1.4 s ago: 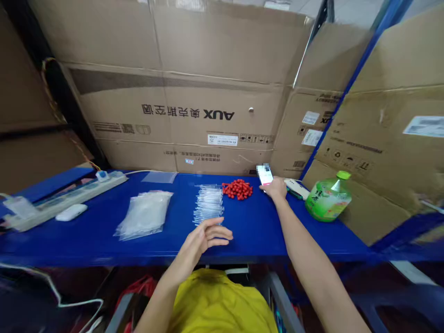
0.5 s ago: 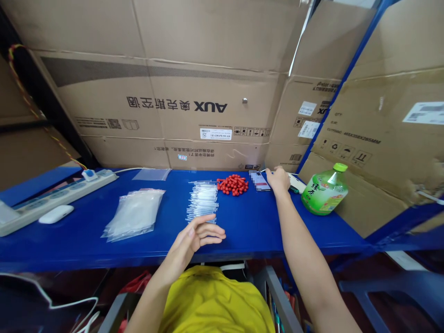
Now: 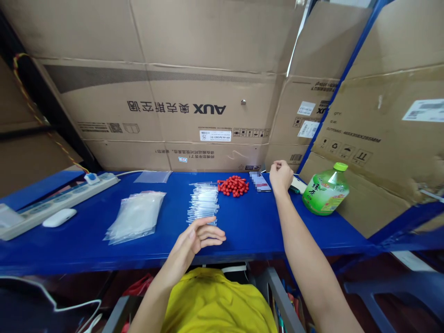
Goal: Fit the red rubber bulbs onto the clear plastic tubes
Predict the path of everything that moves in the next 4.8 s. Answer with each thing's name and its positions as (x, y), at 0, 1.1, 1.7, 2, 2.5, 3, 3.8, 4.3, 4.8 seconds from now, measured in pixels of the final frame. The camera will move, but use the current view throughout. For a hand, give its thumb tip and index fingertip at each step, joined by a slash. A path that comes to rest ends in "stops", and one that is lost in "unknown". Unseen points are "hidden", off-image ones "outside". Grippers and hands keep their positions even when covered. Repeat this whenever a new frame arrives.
left hand: (196, 227)/(217, 220) (209, 164)/(212, 164) (211, 163)/(212, 168) (212, 163)/(211, 172) (212, 165)/(216, 165) (211, 164)/(217, 170) (206, 181)/(209, 179) (207, 185)/(209, 185) (208, 182)/(210, 182)
right hand: (276, 166)/(273, 164) (219, 169)/(216, 173) (214, 169)/(212, 173) (213, 170)/(212, 177) (213, 171)/(212, 177) (209, 172)/(209, 173) (233, 172)/(234, 169) (240, 166)/(239, 166) (243, 166)/(240, 165)

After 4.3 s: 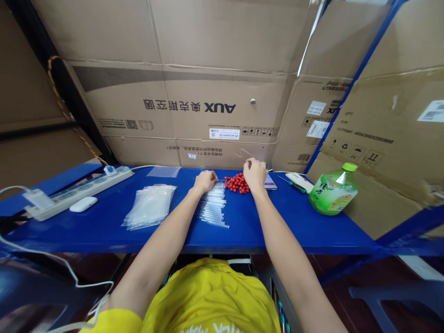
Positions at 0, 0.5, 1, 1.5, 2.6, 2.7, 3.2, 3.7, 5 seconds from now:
red rubber bulb: (248, 162) (251, 162) (242, 169) (243, 169) (230, 163) (230, 163) (229, 165) (230, 166) (233, 165)
left hand: (215, 181)/(217, 181) (215, 178)/(218, 177) (222, 166)/(224, 167) (225, 165)/(225, 172) (227, 164)/(229, 172) (227, 165)/(228, 173) (228, 169)/(228, 175) (229, 169)/(229, 171) (224, 161)/(226, 170)
right hand: (248, 163)/(246, 163) (251, 163)/(248, 162) (242, 172)/(240, 170) (241, 169)/(241, 171) (230, 161)/(229, 161) (229, 162)/(229, 162) (229, 164)/(229, 166) (229, 165)/(228, 165) (234, 159)/(233, 163)

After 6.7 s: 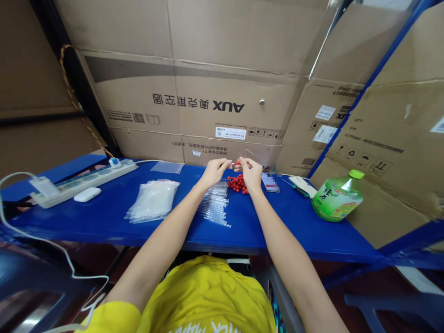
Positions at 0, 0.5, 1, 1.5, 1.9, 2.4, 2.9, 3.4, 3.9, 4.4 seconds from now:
clear plastic tube: (231, 164) (233, 164) (235, 165) (234, 165) (234, 165) (224, 217) (219, 223) (216, 218) (218, 208) (221, 209)
red rubber bulb: (237, 163) (239, 164) (240, 165) (238, 166) (240, 165) (237, 218) (233, 227) (231, 221) (231, 210) (231, 209)
left hand: (232, 161)/(231, 170) (234, 163)/(230, 172) (236, 166)/(233, 173) (237, 169)/(233, 173) (237, 168)/(233, 173) (222, 215)/(223, 218) (215, 218)/(216, 221) (213, 203)/(211, 207) (217, 196)/(218, 199) (217, 207)/(214, 209)
right hand: (240, 157)/(237, 161) (241, 159)/(238, 164) (241, 160)/(242, 167) (241, 156)/(238, 166) (241, 157)/(238, 166) (234, 220)/(236, 222) (230, 227)/(231, 232) (225, 221)/(226, 222) (227, 210)/(229, 210) (230, 213)/(230, 211)

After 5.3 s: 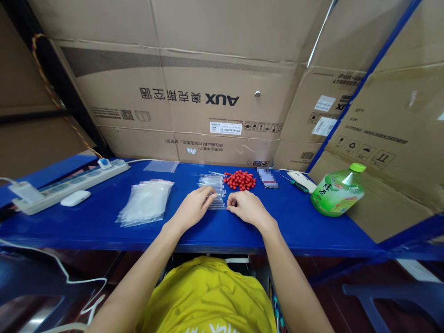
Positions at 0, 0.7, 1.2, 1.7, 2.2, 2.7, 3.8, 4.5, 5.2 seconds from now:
red rubber bulb: hidden hidden hidden (253, 186) (250, 189) (250, 188) (223, 189) (222, 192) (221, 194)
left hand: (216, 195)/(216, 199) (225, 202)/(223, 207) (224, 202)/(222, 206) (219, 197)/(218, 202) (219, 196)/(217, 202) (219, 196)/(217, 202) (218, 194)/(219, 199) (219, 197)/(220, 201) (218, 198)/(220, 202)
right hand: (230, 208)/(229, 208) (251, 191)/(246, 183) (251, 192)/(246, 184) (252, 189)/(251, 184) (254, 192)/(250, 189) (252, 188)/(250, 187) (221, 192)/(219, 190) stops

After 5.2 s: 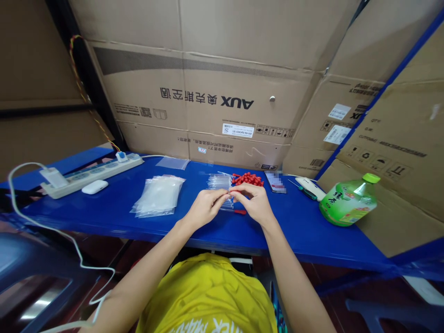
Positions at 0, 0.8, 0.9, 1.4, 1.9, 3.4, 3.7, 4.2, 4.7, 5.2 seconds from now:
left hand: (229, 196)/(230, 200) (229, 196)/(232, 200) (229, 197)/(232, 201) (229, 198)/(232, 201) (229, 195)/(229, 192) (226, 189)/(221, 193) (225, 188)/(220, 192) (226, 189)/(218, 195) stops
right hand: (231, 193)/(228, 191) (233, 196)/(232, 193) (233, 196)/(232, 194) (232, 196)/(231, 193) (234, 194)/(234, 189) (239, 190)/(235, 186) (238, 192)/(236, 186) (237, 194)/(238, 193) stops

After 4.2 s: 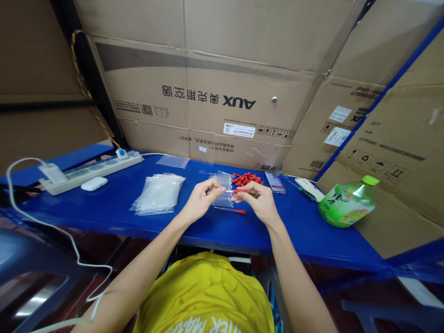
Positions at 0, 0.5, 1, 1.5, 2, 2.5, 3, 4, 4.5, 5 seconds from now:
clear plastic tube: (228, 191) (227, 192) (227, 192) (227, 193) (227, 192) (226, 190) (226, 191) (228, 213) stops
red rubber bulb: (237, 191) (236, 193) (235, 192) (234, 194) (236, 192) (236, 190) (235, 192) (239, 214) stops
left hand: (227, 188)/(219, 195) (227, 190)/(219, 195) (227, 191)/(219, 196) (228, 191)/(220, 196) (228, 191)/(221, 196) (227, 190)/(225, 191) (229, 192)/(223, 197) (226, 206)/(227, 208) (227, 207)/(226, 208) (225, 192)/(227, 193)
right hand: (238, 194)/(239, 193) (237, 194)/(238, 194) (236, 195)/(237, 194) (234, 197)/(236, 195) (234, 196)/(235, 193) (236, 193)/(237, 190) (235, 195)/(235, 193) (241, 217)/(241, 212) (240, 215)/(238, 213) (245, 195)/(243, 193)

